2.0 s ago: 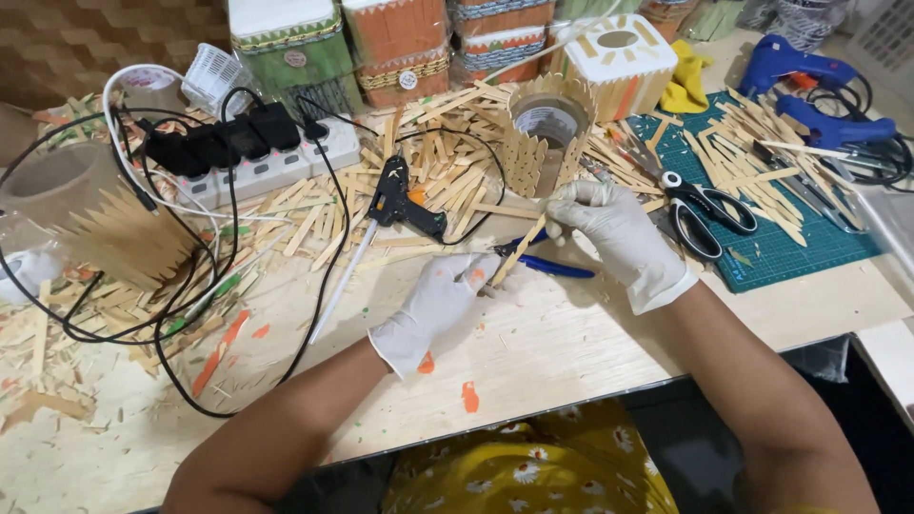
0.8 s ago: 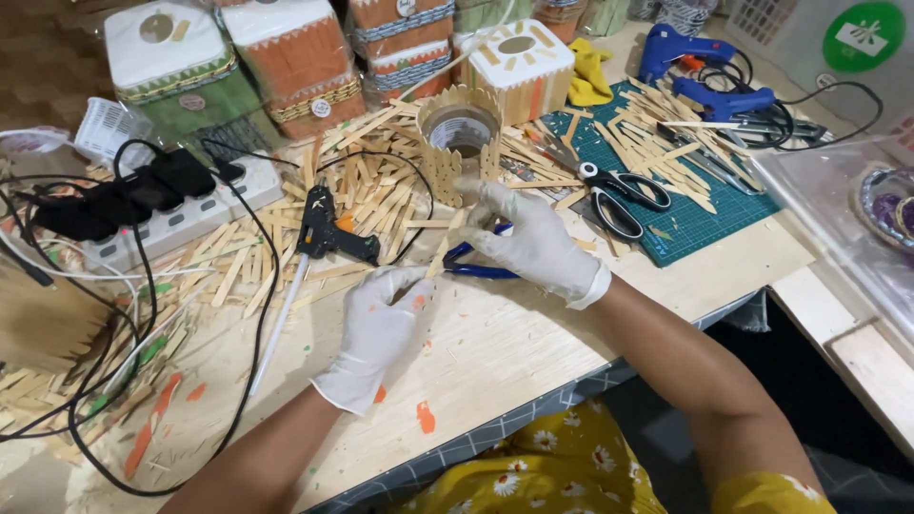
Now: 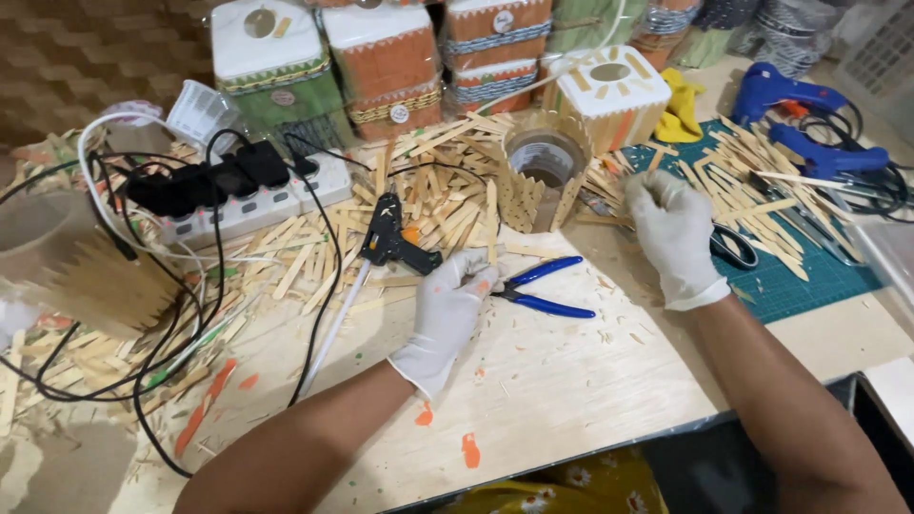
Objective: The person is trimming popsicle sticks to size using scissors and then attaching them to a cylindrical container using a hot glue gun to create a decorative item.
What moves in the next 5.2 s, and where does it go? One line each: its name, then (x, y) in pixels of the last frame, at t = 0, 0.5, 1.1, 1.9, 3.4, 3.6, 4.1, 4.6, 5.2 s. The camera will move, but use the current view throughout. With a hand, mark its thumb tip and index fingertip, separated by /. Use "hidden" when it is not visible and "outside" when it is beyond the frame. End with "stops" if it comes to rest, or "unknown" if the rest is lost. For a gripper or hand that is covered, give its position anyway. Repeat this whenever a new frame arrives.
notched pointed popsicle stick: (493, 221) (431, 222) (352, 267) (349, 229) (395, 244) stops
black hot glue gun: (391, 237) (391, 237) (397, 229) (437, 177) (450, 212) (449, 216) (440, 218) stops
left hand: (499, 271)/(496, 260) (441, 271)/(425, 256) (383, 308)/(376, 302) (379, 278)/(363, 261) (393, 290)/(394, 273) (407, 298)/(398, 277) stops
right hand: (631, 193)/(622, 194) (575, 240)/(572, 226) (412, 265)/(415, 223) (447, 189)/(441, 197) (465, 222)/(487, 250) (467, 234)/(475, 251) (455, 237)/(470, 260) (453, 232)/(475, 256) (454, 234)/(481, 261)

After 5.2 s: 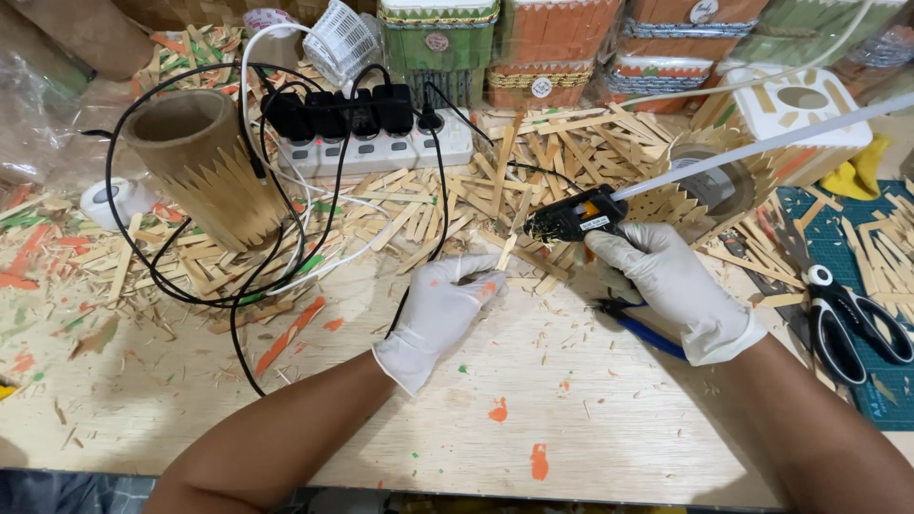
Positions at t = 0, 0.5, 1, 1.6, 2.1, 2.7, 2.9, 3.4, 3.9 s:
notched pointed popsicle stick: (513, 236) (513, 235) (508, 233) (420, 139) (572, 230) (717, 287) (744, 227) (823, 234) (875, 183)
black hot glue gun: (578, 217) (573, 226) (569, 226) (508, 229) (491, 245) stops
cylindrical container covered with notched sticks: (706, 183) (706, 183) (706, 183) (706, 183) (706, 183) (706, 183) (706, 183) (706, 183) (687, 196)
left hand: (512, 285)/(506, 262) (508, 285)/(502, 261) (508, 282)/(498, 259) (442, 211)/(439, 195) (565, 297)/(555, 269) (674, 315)/(680, 307) (708, 290)/(716, 286) (764, 241)/(760, 267) (645, 220)/(671, 191)
right hand: (589, 237)/(613, 275) (581, 250)/(603, 276) (564, 259)/(578, 264) (520, 271)/(530, 218) (626, 252)/(653, 218) (764, 250)/(764, 246) (792, 235)/(811, 199) (817, 240)/(811, 233) (803, 232)/(827, 213)

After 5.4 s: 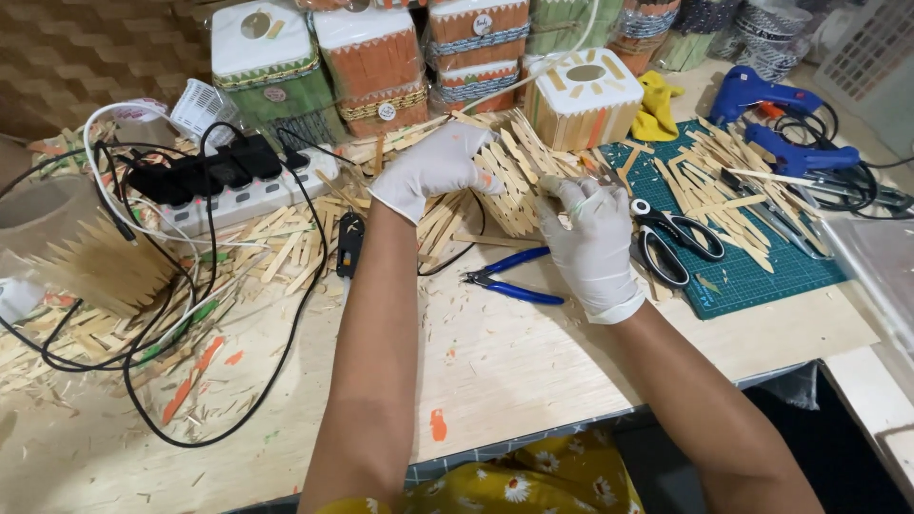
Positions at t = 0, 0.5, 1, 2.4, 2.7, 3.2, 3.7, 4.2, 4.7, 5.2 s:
left hand: (512, 186)/(505, 149) (519, 158)/(502, 140) (518, 160)/(503, 137) (525, 173)/(510, 166) (533, 163)/(512, 157) (544, 170)/(514, 143) (532, 193)/(526, 166) (527, 201)/(527, 173) (563, 155)/(554, 102) (390, 315)/(390, 272)
right hand: (540, 200)/(543, 189) (540, 198)/(543, 186) (542, 200)/(540, 188) (544, 200)/(551, 190) (549, 193)/(554, 185) (535, 196)/(551, 194) (585, 166)/(592, 186) (578, 171)/(586, 190) (645, 144)/(627, 169) (653, 193)/(648, 192)

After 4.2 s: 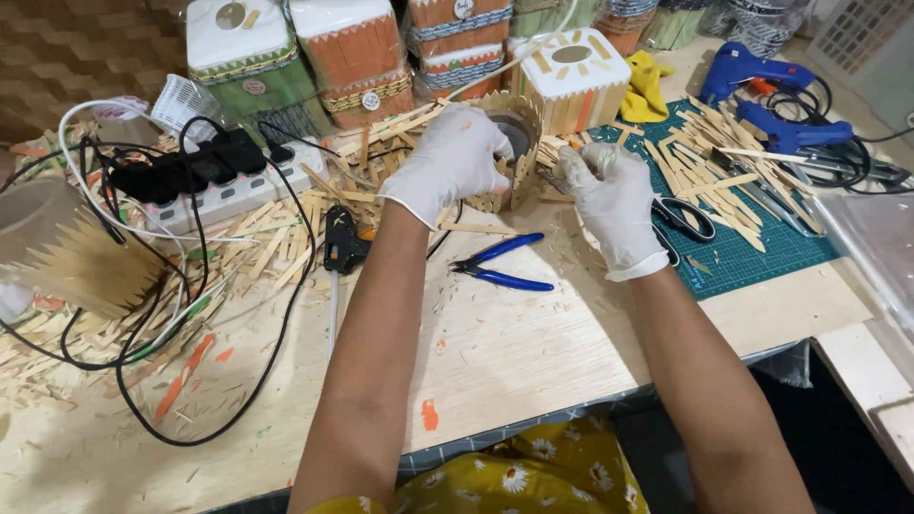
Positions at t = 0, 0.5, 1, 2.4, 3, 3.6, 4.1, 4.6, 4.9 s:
plain popsicle stick: hidden hidden hidden hidden hidden hidden hidden (393, 192) (371, 242)
left hand: (510, 188)/(510, 159) (537, 138)/(526, 83) (371, 307)/(369, 264) (319, 301)/(323, 268) (337, 283)/(342, 271) (322, 285)/(334, 271) (314, 278)/(318, 267) (318, 271)/(323, 261) (330, 268)/(330, 248)
right hand: (561, 155)/(570, 174) (628, 125)/(612, 152) (637, 175)/(633, 174) (464, 226)/(474, 226) (451, 259)/(457, 254) (457, 203)/(444, 206) (421, 205)/(421, 214) (409, 203)/(407, 198) (369, 256)/(374, 241)

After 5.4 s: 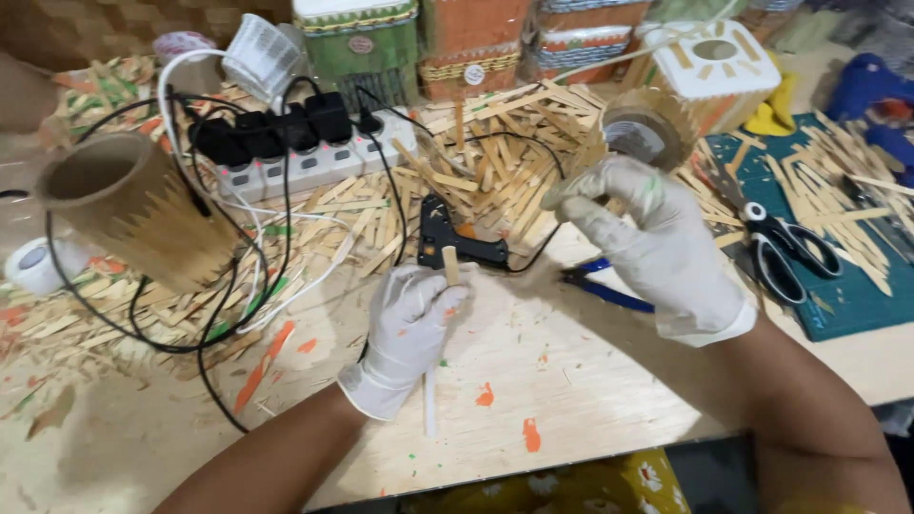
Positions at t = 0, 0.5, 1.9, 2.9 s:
plain popsicle stick: (453, 278) (465, 294) (479, 281) (548, 268)
black and white scissors: (765, 227) (763, 225) (734, 235) (591, 256)
left hand: (464, 288)/(445, 290) (462, 300)/(458, 289) (476, 298)/(481, 293) (562, 275)/(552, 240)
right hand: (554, 209)/(556, 208) (768, 254)/(804, 223) (711, 316)/(679, 277) (577, 318)/(554, 296)

